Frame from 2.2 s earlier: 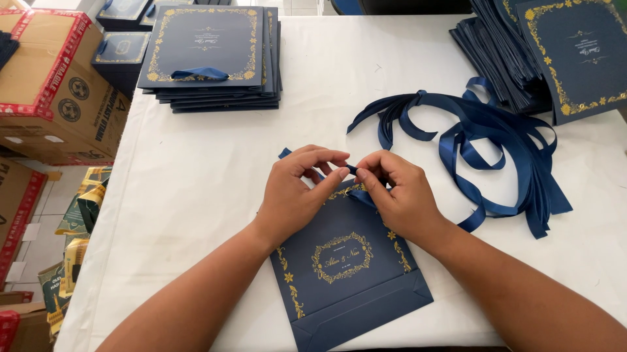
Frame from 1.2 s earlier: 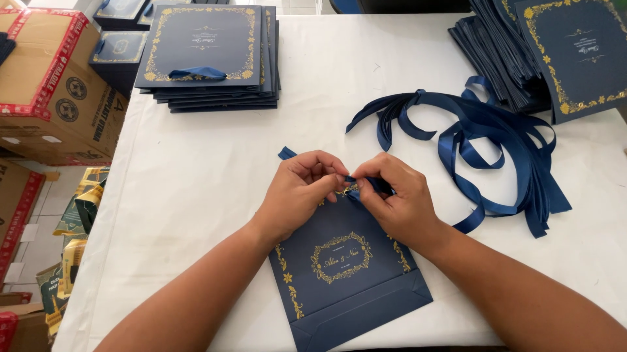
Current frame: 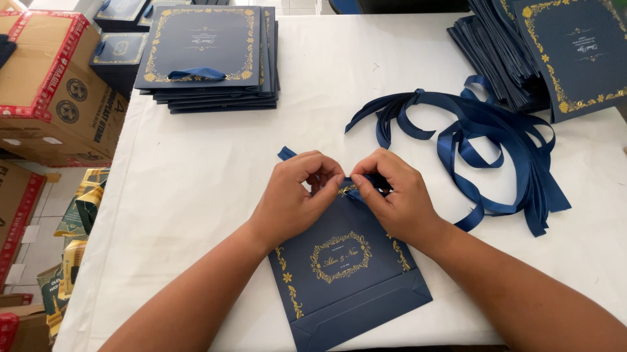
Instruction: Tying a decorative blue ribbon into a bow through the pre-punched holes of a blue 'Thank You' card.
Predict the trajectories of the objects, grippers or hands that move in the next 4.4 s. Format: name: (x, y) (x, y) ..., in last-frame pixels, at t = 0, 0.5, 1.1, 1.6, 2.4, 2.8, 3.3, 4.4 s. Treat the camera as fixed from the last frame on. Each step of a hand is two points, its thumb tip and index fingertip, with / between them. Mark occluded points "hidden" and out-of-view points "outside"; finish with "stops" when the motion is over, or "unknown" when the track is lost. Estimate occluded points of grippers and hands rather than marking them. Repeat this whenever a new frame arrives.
navy gift bag with gold floral border: (341, 257) (341, 258) (353, 256) (372, 252) (372, 257) (373, 262) (349, 284) (349, 284)
blue satin ribbon piece: (350, 186) (350, 188) (362, 204) (407, 192) (406, 194) (387, 195) (359, 211) (351, 212)
left hand: (340, 178)/(343, 179) (340, 187)/(343, 190) (303, 202)/(300, 199) (328, 196)/(337, 202) (319, 209)/(335, 208) (297, 171)/(308, 157) (306, 176)/(272, 201) (320, 175)/(295, 194)
right hand: (354, 172)/(353, 176) (351, 187)/(351, 183) (345, 206)/(348, 204) (347, 205)/(352, 211) (337, 213)/(343, 216) (316, 238)/(328, 176) (388, 134)/(385, 144) (368, 177)/(380, 197)

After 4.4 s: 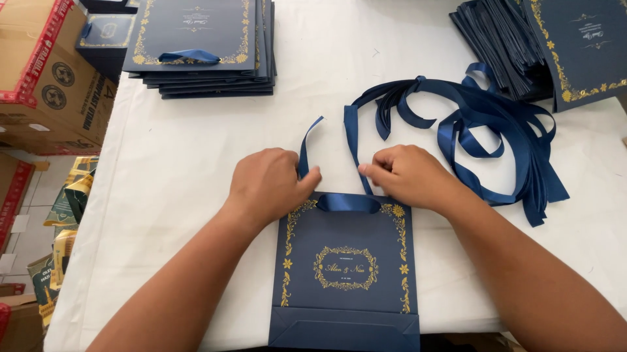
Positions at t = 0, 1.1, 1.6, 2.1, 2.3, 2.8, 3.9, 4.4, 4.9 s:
blue satin ribbon piece: (348, 202) (340, 212) (339, 212) (337, 168) (338, 167) (338, 161) (324, 169) (322, 164) (321, 163)
left hand: (316, 164)/(290, 183) (307, 146)/(299, 142) (306, 124)/(308, 113) (324, 132)/(330, 131) (329, 130)/(336, 129) (328, 120)/(325, 126) (314, 118)/(319, 121) (309, 114)/(316, 113) (324, 127)/(330, 124)
right hand: (366, 167)/(378, 187) (364, 137)/(376, 143) (345, 149)/(348, 120) (329, 143)/(332, 138) (334, 136)/(346, 130) (336, 129)/(335, 132) (325, 167)/(325, 163) (321, 160)/(320, 145) (322, 168)/(321, 147)

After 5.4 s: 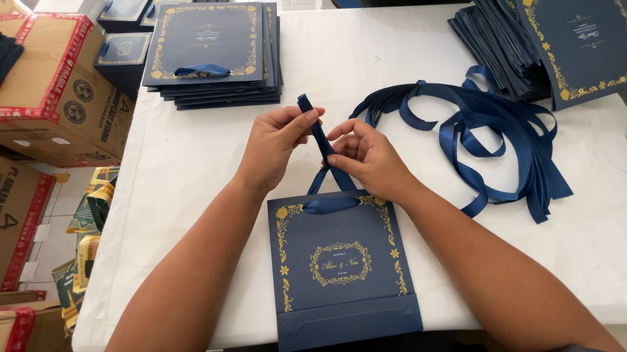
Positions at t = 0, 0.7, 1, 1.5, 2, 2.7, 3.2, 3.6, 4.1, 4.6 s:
navy gift bag with gold floral border: (341, 266) (341, 266) (341, 266) (341, 266) (331, 244) (344, 217) (344, 222) (325, 226) (321, 220) (320, 222)
blue satin ribbon piece: (329, 163) (328, 159) (329, 154) (325, 151) (335, 145) (337, 157) (332, 163) (324, 158) (334, 145) (334, 146)
left hand: (316, 113)/(322, 115) (323, 114)/(327, 117) (310, 106)/(316, 107) (308, 105)/(316, 105) (313, 107)/(316, 117) (332, 155)/(321, 96) (324, 163)/(327, 104) (314, 169)/(314, 111) (327, 153)/(316, 77) (328, 151)/(332, 91)
right hand: (328, 161)/(328, 140) (318, 163)/(333, 162) (322, 156)/(332, 148) (324, 154)/(324, 142) (350, 152)/(329, 158) (334, 146)/(328, 140) (331, 153)/(336, 163) (324, 165)/(328, 168) (339, 153)/(340, 158) (345, 157)/(339, 158)

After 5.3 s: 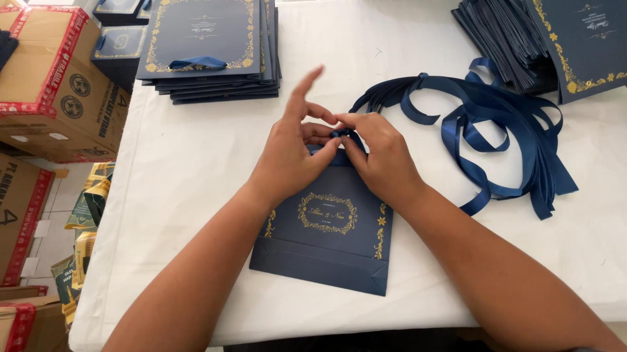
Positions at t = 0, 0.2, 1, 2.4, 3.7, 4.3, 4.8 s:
navy gift bag with gold floral border: (326, 216) (333, 213) (333, 216) (341, 223) (339, 230) stops
left hand: (335, 142)/(314, 66) (325, 118)/(301, 69) (325, 116)/(325, 123) (337, 123)/(339, 124) (331, 132)/(335, 126) (337, 141)/(340, 132) (327, 145)/(331, 138)
right hand: (343, 136)/(337, 120) (358, 131)/(351, 127) (343, 128)/(348, 129) (351, 126)/(345, 126) (344, 132)/(342, 130) (347, 135)/(344, 138) (345, 140)/(341, 145)

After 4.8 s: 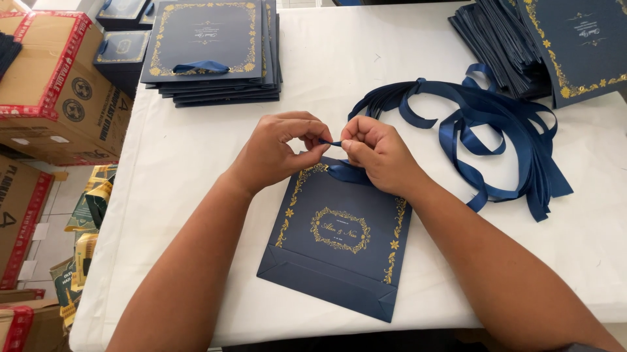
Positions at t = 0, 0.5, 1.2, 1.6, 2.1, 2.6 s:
navy gift bag with gold floral border: (339, 232) (339, 232) (388, 262) (404, 276) (384, 242) (410, 196)
blue satin ribbon piece: (338, 145) (347, 131) (388, 269) (396, 306) (393, 258) hidden
left hand: (327, 147)/(332, 140) (331, 139)/(331, 112) (325, 308)/(354, 306) (355, 332)/(345, 332) (341, 260)/(337, 246) (364, 263)/(372, 266)
right hand: (345, 143)/(341, 148) (349, 134)/(348, 131) (420, 287)/(418, 279) outside/(429, 296) (452, 255)/(482, 217) (477, 211)/(452, 173)

